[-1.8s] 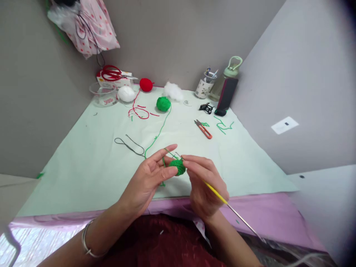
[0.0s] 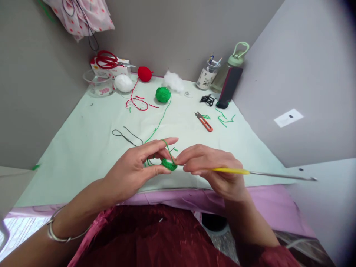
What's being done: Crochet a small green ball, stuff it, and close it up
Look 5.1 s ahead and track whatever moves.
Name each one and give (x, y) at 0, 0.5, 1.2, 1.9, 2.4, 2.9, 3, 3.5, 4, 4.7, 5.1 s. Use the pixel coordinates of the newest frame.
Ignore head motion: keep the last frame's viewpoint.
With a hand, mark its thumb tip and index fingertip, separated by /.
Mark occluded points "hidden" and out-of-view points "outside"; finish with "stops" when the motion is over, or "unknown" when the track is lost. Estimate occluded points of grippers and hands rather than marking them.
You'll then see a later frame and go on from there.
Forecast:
yellow-handled crochet hook: (231, 171) (222, 176) (223, 162) (228, 158) (209, 171) (213, 204) (200, 209) (223, 188) (220, 162) (214, 160) (193, 192)
small green crocheted ball: (170, 165) (169, 167) (174, 163) (174, 165) (166, 164) (167, 162) (168, 160) (173, 166) (166, 167) (160, 173) (168, 161)
left hand: (173, 167)/(181, 150) (174, 170)/(179, 156) (180, 167)/(179, 141) (178, 169)/(179, 141) (168, 166)/(175, 144) (172, 164)/(168, 136) (173, 162)/(168, 135) (176, 165)/(176, 141) (171, 173)/(178, 146) (160, 178)/(176, 159) (171, 162)/(175, 141)
right hand: (193, 173)/(180, 175) (188, 176)/(178, 177) (199, 162)/(191, 162) (202, 163)/(192, 165) (183, 171)/(174, 176) (181, 172)/(169, 173) (176, 171)/(166, 172) (188, 170)/(180, 169) (194, 163)/(188, 163) (192, 165)/(187, 165) (177, 165)/(169, 159)

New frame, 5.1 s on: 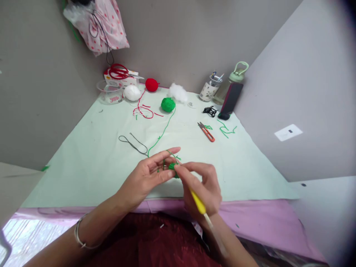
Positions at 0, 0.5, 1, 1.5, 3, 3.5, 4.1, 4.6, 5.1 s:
yellow-handled crochet hook: (198, 202) (222, 173) (218, 171) (200, 147) (183, 124) stops
small green crocheted ball: (174, 170) (170, 171) (180, 167) (165, 149) (167, 143) (165, 141) (166, 142) (164, 142) (164, 137)
left hand: (177, 171)/(181, 150) (170, 166)/(181, 155) (184, 169)/(183, 147) (174, 153)/(171, 123) (170, 142)/(176, 128) (172, 144)/(171, 134) (169, 138)/(171, 133) (171, 144)/(167, 138) (167, 141)/(168, 130)
right hand: (182, 174)/(175, 168) (199, 168)/(193, 166) (194, 164)/(190, 163) (170, 150)/(168, 141) (171, 129)/(171, 133) (166, 132)/(170, 135) (168, 128)/(172, 134) (164, 132)/(168, 136) (168, 128)/(172, 132)

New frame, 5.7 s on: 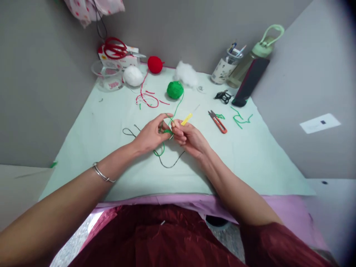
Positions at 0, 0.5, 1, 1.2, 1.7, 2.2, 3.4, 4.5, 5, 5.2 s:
yellow-handled crochet hook: (187, 119) (191, 117) (184, 126) (202, 122) (235, 99) (228, 106) (220, 108) (233, 101) (235, 93) (238, 92)
small green crocheted ball: (169, 133) (173, 128) (172, 126) (182, 114) (212, 103) (206, 103) (197, 103) (195, 106) (195, 108) (195, 109)
left hand: (171, 137)/(175, 119) (176, 122)/(172, 119) (174, 116)/(172, 119) (177, 114)/(177, 110) (150, 61)/(143, 84) outside/(182, 28) (198, 109)/(195, 85) (199, 110)/(199, 90) (198, 110)/(200, 95) (197, 110)/(201, 97)
right hand: (171, 123)/(176, 128) (182, 113)/(171, 120) (169, 127)/(163, 116) (184, 117)/(179, 111) (224, 92)/(210, 95) (206, 102)/(207, 98) (204, 104)/(207, 97) (212, 102)/(210, 96) (222, 95)/(214, 100) (223, 96)/(214, 101)

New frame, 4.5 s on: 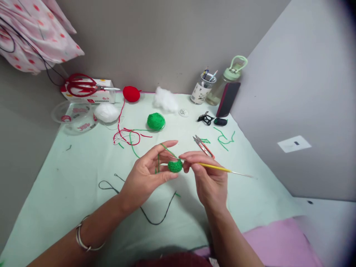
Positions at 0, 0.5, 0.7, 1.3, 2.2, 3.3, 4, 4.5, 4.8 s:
yellow-handled crochet hook: (214, 168) (215, 156) (217, 154) (218, 159) (215, 178) (223, 164) (221, 174) (215, 162) (214, 158)
left hand: (180, 171)/(178, 143) (179, 168)/(179, 146) (178, 169)/(180, 149) (175, 169)/(180, 148) (180, 167)/(171, 140) (176, 173)/(181, 153) (175, 162)/(183, 149) (181, 171)/(185, 153) (182, 175)/(182, 152)
right hand: (193, 162)/(189, 160) (202, 156)/(195, 160) (203, 158)/(194, 161) (197, 162)/(188, 164) (194, 170)/(182, 168) (204, 162)/(197, 163) (196, 163)/(191, 161) (198, 161)/(191, 161) (198, 160)/(192, 161)

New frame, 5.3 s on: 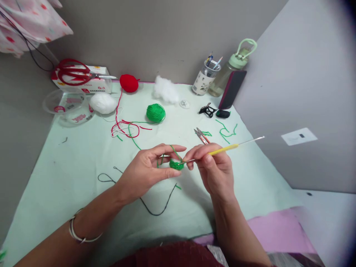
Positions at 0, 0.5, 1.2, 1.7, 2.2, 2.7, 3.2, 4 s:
yellow-handled crochet hook: (222, 150) (217, 162) (197, 199) (231, 164) (217, 162) (221, 170) (216, 161) (222, 151)
small green crocheted ball: (176, 165) (171, 161) (180, 158) (172, 163) (176, 159) (179, 164) (177, 164) (174, 163)
left hand: (184, 170)/(186, 149) (177, 165)/(181, 147) (182, 159)/(182, 143) (178, 167)/(184, 145) (183, 166)/(183, 143) (179, 157)/(189, 149) (183, 165)/(182, 141) (175, 157)/(186, 145)
right hand: (204, 155)/(195, 159) (190, 160)/(182, 162) (186, 170)/(174, 165) (204, 160)/(197, 159) (193, 158)/(185, 156) (192, 163)/(184, 162) (190, 158)/(183, 158) (205, 151)/(197, 156)

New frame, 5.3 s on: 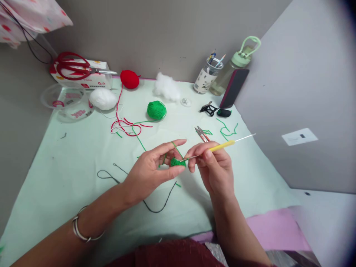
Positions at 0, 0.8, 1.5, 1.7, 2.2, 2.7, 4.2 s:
yellow-handled crochet hook: (221, 146) (215, 187) (232, 170) (229, 155) (225, 170) (223, 164) (196, 205)
left hand: (186, 166)/(186, 141) (182, 163)/(180, 140) (183, 164)/(186, 142) (181, 167)/(188, 147) (180, 157)/(189, 146) (187, 166)/(192, 146) (182, 156)/(183, 141)
right hand: (205, 150)/(197, 156) (188, 169)/(179, 169) (203, 163)/(198, 161) (209, 154)/(201, 157) (196, 161)/(190, 156) (198, 159)/(191, 159) (185, 170)/(174, 171)

